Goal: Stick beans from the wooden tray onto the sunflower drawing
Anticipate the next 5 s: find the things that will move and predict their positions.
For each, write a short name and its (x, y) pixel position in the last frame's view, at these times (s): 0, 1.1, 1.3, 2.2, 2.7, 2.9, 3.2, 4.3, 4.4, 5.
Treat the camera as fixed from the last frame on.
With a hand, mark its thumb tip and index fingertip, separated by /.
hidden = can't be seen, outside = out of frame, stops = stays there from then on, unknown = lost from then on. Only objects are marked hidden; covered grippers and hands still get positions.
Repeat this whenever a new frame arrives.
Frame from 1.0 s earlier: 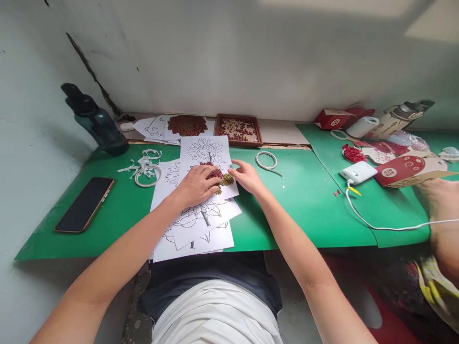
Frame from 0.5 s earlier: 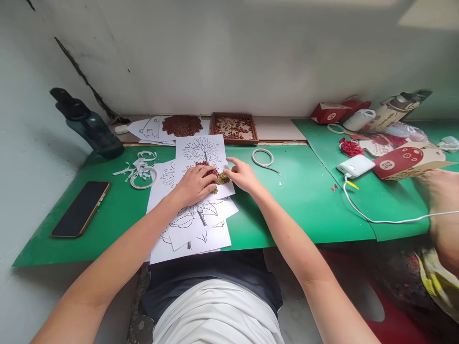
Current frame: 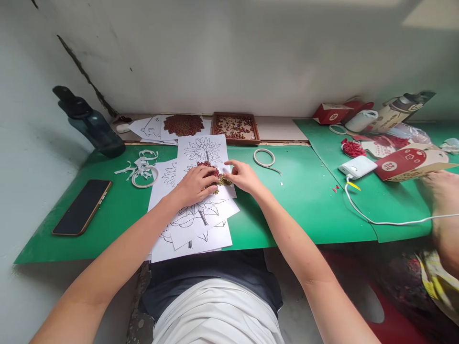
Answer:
right hand: (224, 174)/(223, 166) (218, 180)/(219, 166) (218, 180)/(218, 167) (219, 180)/(218, 170) (217, 178)/(219, 171) (217, 180)/(217, 172) (218, 179)/(219, 169) (223, 178)/(221, 177) (224, 182)/(221, 184) (222, 183)/(220, 187)

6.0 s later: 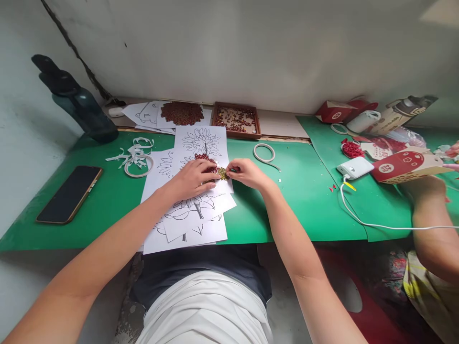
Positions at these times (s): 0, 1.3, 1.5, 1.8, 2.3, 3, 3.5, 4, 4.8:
thin white tape roll with loose tail: (264, 153) (264, 153) (264, 153) (264, 153) (264, 153) (262, 152) (219, 159) (255, 151) (256, 152)
white double-sided tape roll: (138, 165) (138, 165) (138, 165) (138, 165) (138, 165) (138, 165) (138, 165) (138, 165) (117, 136)
left hand: (214, 183)/(220, 179) (213, 182)/(218, 179) (213, 182)/(218, 179) (213, 182)/(220, 177) (214, 183)/(221, 175) (212, 180)/(216, 172) (205, 166)/(207, 147) (183, 158)/(185, 151) (100, 128)/(114, 137)
right hand: (229, 172)/(228, 175) (223, 174)/(227, 173) (223, 174)/(228, 172) (224, 170)/(230, 169) (226, 167)/(228, 166) (258, 158)/(259, 156) (230, 157)/(228, 160) (252, 155)/(250, 154) (244, 155)/(240, 152)

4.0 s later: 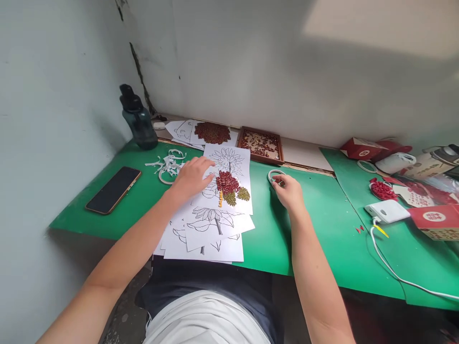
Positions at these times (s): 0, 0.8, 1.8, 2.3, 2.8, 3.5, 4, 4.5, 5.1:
white double-sided tape roll: (170, 174) (160, 148) (162, 150) (211, 170) (215, 178) (213, 180) (211, 181) (207, 176) (212, 167)
left hand: (210, 174)/(213, 168) (150, 141)/(156, 148) (171, 145)/(163, 160) (221, 188)/(210, 189) (219, 183)/(223, 183) (221, 183)/(224, 182) (217, 182)/(218, 182) (211, 178)/(214, 180) (218, 179)/(222, 183)
right hand: (273, 181)/(271, 179) (266, 180)/(261, 176) (261, 178)/(256, 176) (218, 177)/(219, 169) (229, 177)/(228, 173) (221, 184)/(221, 179) (228, 181)/(222, 181) (216, 185)/(218, 183) (221, 183)/(228, 190)

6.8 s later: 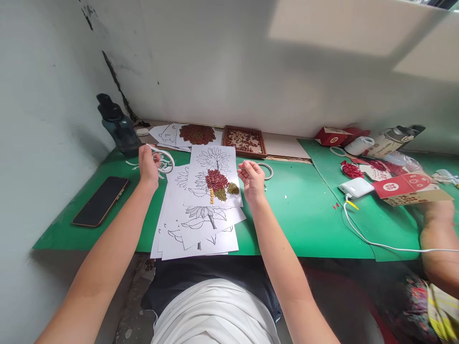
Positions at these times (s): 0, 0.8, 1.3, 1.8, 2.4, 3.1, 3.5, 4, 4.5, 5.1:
short strip of white tape: (242, 167) (242, 168) (238, 170) (210, 178) (208, 183) (208, 178) (208, 179) stops
left hand: (147, 142)/(154, 149) (168, 156)/(174, 153) (174, 166)/(174, 165) (204, 178)/(208, 175) (206, 183)/(205, 186) (202, 178)/(201, 181) (203, 179)/(202, 182) (203, 180)/(203, 181) (206, 185)/(207, 183) (205, 182)/(204, 185)
right hand: (243, 162)/(245, 164) (241, 160)/(245, 166) (240, 161)/(240, 167) (213, 178)/(220, 188) (209, 182)/(214, 190) (211, 180)/(209, 180) stops

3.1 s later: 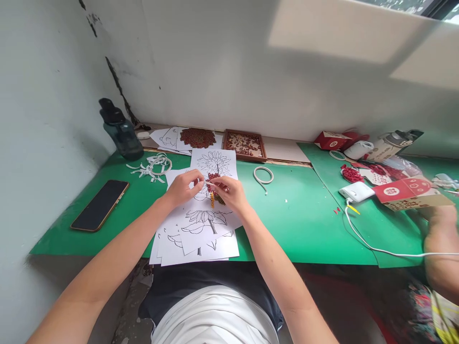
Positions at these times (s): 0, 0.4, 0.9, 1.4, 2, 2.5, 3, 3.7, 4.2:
left hand: (202, 182)/(201, 185) (203, 183)/(202, 185) (203, 184)/(204, 185) (206, 189)/(207, 187) (205, 186)/(205, 189) (206, 188)/(204, 192) (207, 187)/(206, 190) stops

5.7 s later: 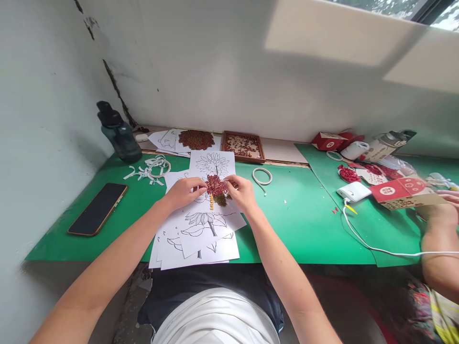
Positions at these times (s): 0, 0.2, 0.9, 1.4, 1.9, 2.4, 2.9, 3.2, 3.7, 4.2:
short strip of white tape: (224, 183) (229, 193) (226, 196) (227, 197) (226, 198) (226, 198) (229, 196) (226, 196) (225, 187) (225, 189)
left hand: (205, 188)/(206, 191) (204, 190)/(207, 192) (203, 192)/(208, 193) (203, 192)/(208, 194) (203, 193)/(208, 194) (204, 192)/(209, 193) (225, 199)/(230, 192) (222, 199)/(226, 186) (223, 192)/(229, 179) (223, 190)/(230, 179)
right hand: (227, 183)/(223, 185) (233, 191)/(229, 193) (232, 196)/(227, 198) (230, 197)/(226, 199) (230, 198)/(225, 199) (231, 197)/(225, 196) (231, 198)/(226, 198) (230, 195)/(225, 196) (229, 190)/(223, 192) (230, 190)/(223, 188)

